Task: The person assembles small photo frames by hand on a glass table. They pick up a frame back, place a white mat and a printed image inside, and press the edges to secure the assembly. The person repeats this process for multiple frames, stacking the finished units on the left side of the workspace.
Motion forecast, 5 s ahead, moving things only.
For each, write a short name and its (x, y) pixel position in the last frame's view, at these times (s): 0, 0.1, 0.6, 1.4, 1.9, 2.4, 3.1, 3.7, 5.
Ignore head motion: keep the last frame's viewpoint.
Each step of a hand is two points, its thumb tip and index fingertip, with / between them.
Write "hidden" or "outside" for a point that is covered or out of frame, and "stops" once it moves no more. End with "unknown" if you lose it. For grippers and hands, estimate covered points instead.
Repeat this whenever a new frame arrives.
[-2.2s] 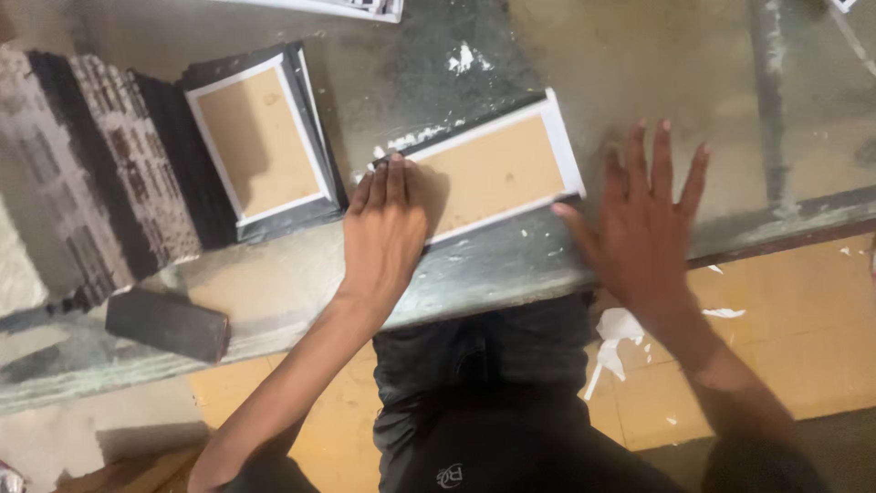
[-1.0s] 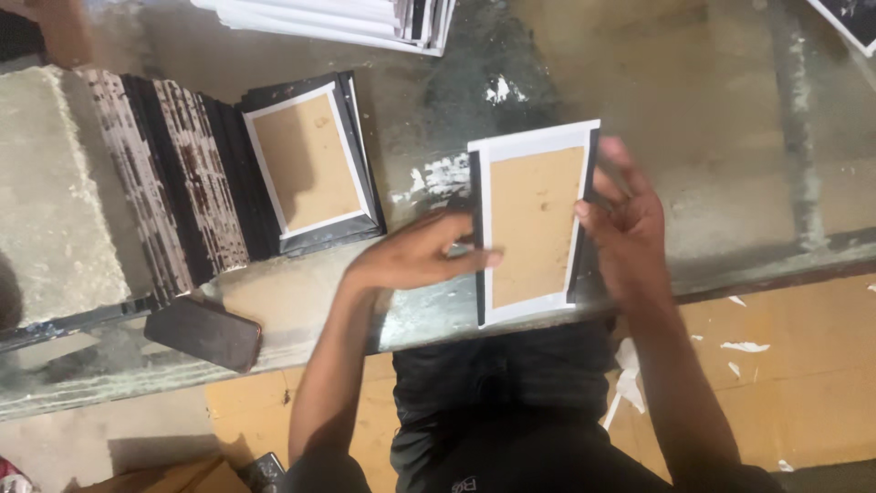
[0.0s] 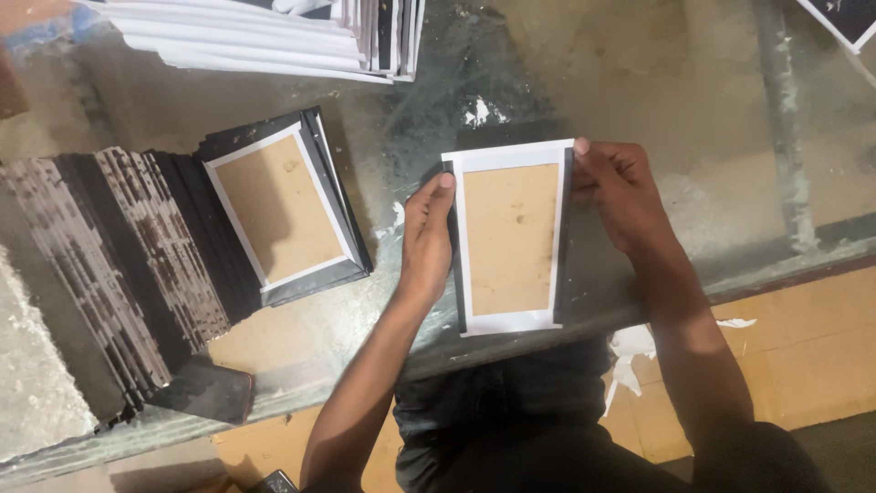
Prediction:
board covered with black clock-print paper: (509, 237) (509, 241) (508, 245) (501, 224) (501, 245) (503, 259) (506, 266) (510, 264) (585, 268)
left hand: (444, 179)/(462, 177) (448, 181)/(477, 186) (450, 180)/(481, 191) (442, 134)/(464, 145) (461, 171)/(465, 151) (483, 232)/(495, 201) (545, 126)/(554, 97) (533, 82)/(550, 25) (556, 283)/(561, 234)
right hand: (588, 143)/(561, 164) (581, 150)/(556, 167) (565, 161)/(564, 164) (558, 133)/(553, 128) (547, 176)/(546, 156) (523, 254)/(512, 187) (519, 260)/(526, 207) (515, 277)/(625, 180) (710, 247)/(637, 216)

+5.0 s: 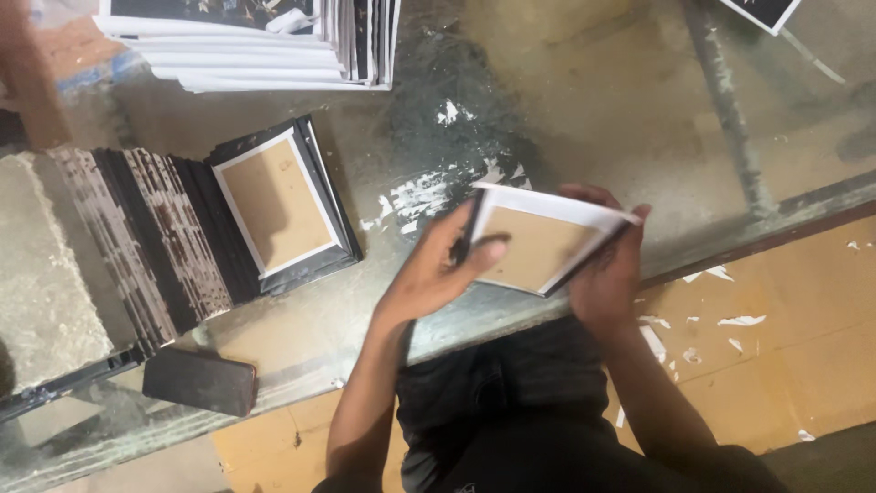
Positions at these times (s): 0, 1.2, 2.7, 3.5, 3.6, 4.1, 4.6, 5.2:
board covered with black clock-print paper: (537, 244) (469, 244) (467, 250) (465, 254) (460, 252) (452, 266) (467, 259) (435, 266)
left hand: (502, 249)/(507, 212) (454, 208)/(459, 196) (429, 208)/(442, 189) (452, 244)/(474, 210) (451, 237)/(467, 209) (435, 116)/(433, 120) (527, 128)/(545, 88) (486, 190)/(460, 176)
right hand: (646, 218)/(582, 200) (541, 189)/(538, 183) (509, 197)/(502, 174) (492, 253)/(476, 208) (489, 247)/(475, 208) (479, 242)/(466, 213) (492, 234)/(571, 151) (481, 305)/(532, 199)

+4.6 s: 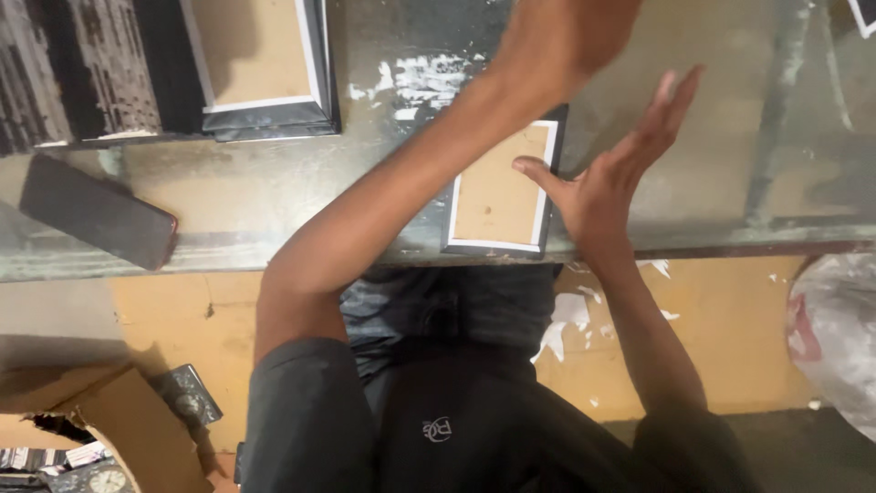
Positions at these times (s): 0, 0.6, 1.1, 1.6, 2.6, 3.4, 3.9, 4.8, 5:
board covered with black clock-print paper: (504, 181) (490, 170) (263, 11) (293, 26) stops
board covered with black clock-print paper: hidden hidden hidden hidden outside outside (658, 20) (548, 180) (555, 130)
left hand: (600, 62)/(643, 19) (543, 113)/(515, 87) (347, 85)/(287, 65) outside outside outside unknown
right hand: (519, 169)/(661, 98) (483, 241)/(593, 139) (583, 220)/(579, 194) (593, 215)/(572, 212) (586, 212)/(580, 196) (584, 215)/(574, 206) (612, 147)/(673, 39) (610, 175)/(604, 137) (622, 95)/(623, 64)

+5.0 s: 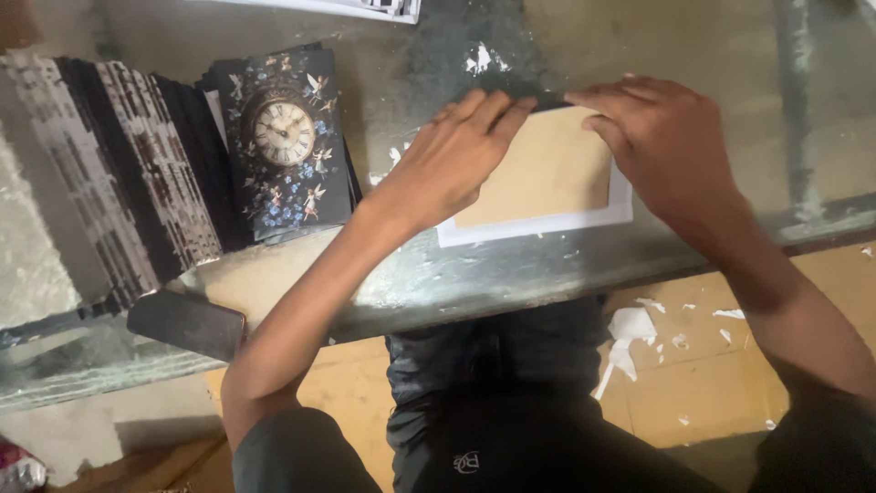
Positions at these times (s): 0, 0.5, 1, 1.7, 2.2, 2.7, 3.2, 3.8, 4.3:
board covered with black clock-print paper: (531, 167) (528, 181) (521, 176) (586, 175) (560, 236) (544, 183) (539, 179) (548, 180) (541, 214)
left hand: (466, 165)/(522, 109) (489, 186)/(514, 140) (420, 187)/(443, 151) (501, 215)/(519, 183) (504, 228)/(570, 171) (482, 185)/(517, 123) (488, 191)/(509, 162) (516, 180)/(477, 201) (493, 146)/(500, 159)
right hand: (584, 124)/(578, 96) (534, 191)/(529, 131) (558, 183)/(623, 95) (587, 210)/(616, 154) (577, 237)/(570, 196) (581, 158)/(562, 129) (534, 208)/(555, 129) (571, 221)/(662, 132) (625, 121)/(590, 146)

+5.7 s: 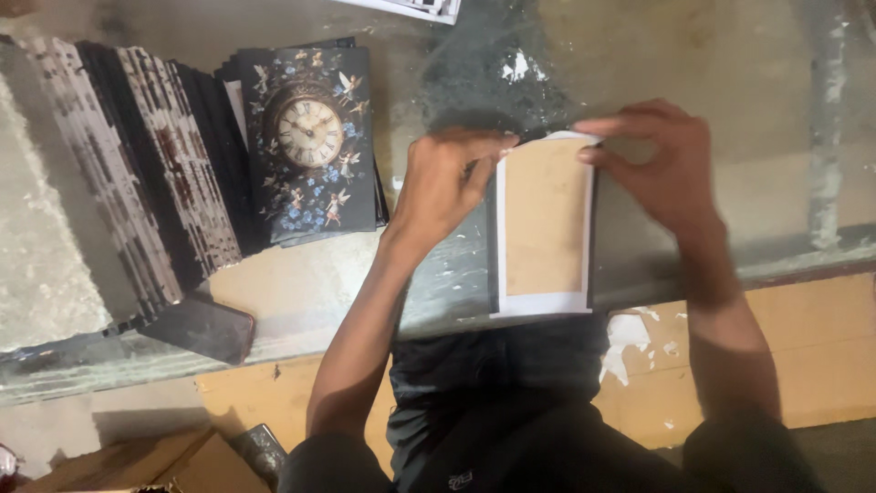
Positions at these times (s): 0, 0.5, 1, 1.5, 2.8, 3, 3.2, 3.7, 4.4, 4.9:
board covered with black clock-print paper: (543, 219) (530, 234) (522, 228) (523, 244) (571, 256) (561, 249) (559, 251) (546, 248) (526, 243) (523, 245)
left hand: (494, 156)/(512, 135) (500, 205)/(518, 166) (544, 109)/(579, 71) (639, 109)/(675, 55) (536, 262)/(556, 231) (522, 197)/(551, 190) (511, 183)/(544, 191) (526, 193)/(535, 173) (491, 184)/(505, 157) (497, 218)/(520, 196)
right hand: (588, 158)/(590, 131) (538, 237)/(534, 152) (530, 223)/(531, 186) (533, 226)/(643, 157) (603, 220)/(620, 192) (667, 190)/(624, 197) (657, 188)/(620, 204) (610, 187)/(604, 184) (562, 186)/(563, 166) (539, 254)/(546, 162)

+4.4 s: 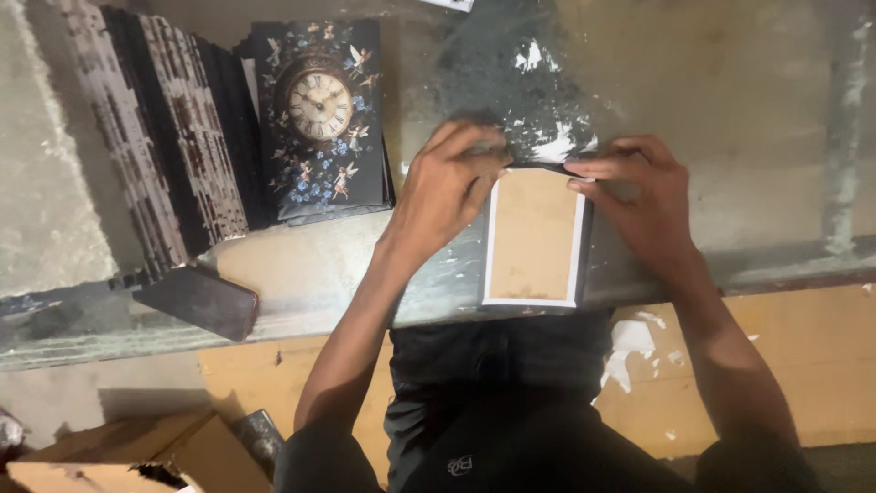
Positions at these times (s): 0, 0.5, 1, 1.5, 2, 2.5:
board covered with black clock-print paper: (535, 236) (532, 238) (526, 234) (517, 229) (511, 213) (287, 49)
left hand: (502, 176)/(517, 149) (507, 211)/(531, 190) unknown
right hand: (572, 182)/(574, 162) (547, 248)/(557, 157) (539, 236)/(542, 193) (531, 233)/(648, 160) (508, 282)/(590, 185) (588, 210)/(674, 169)

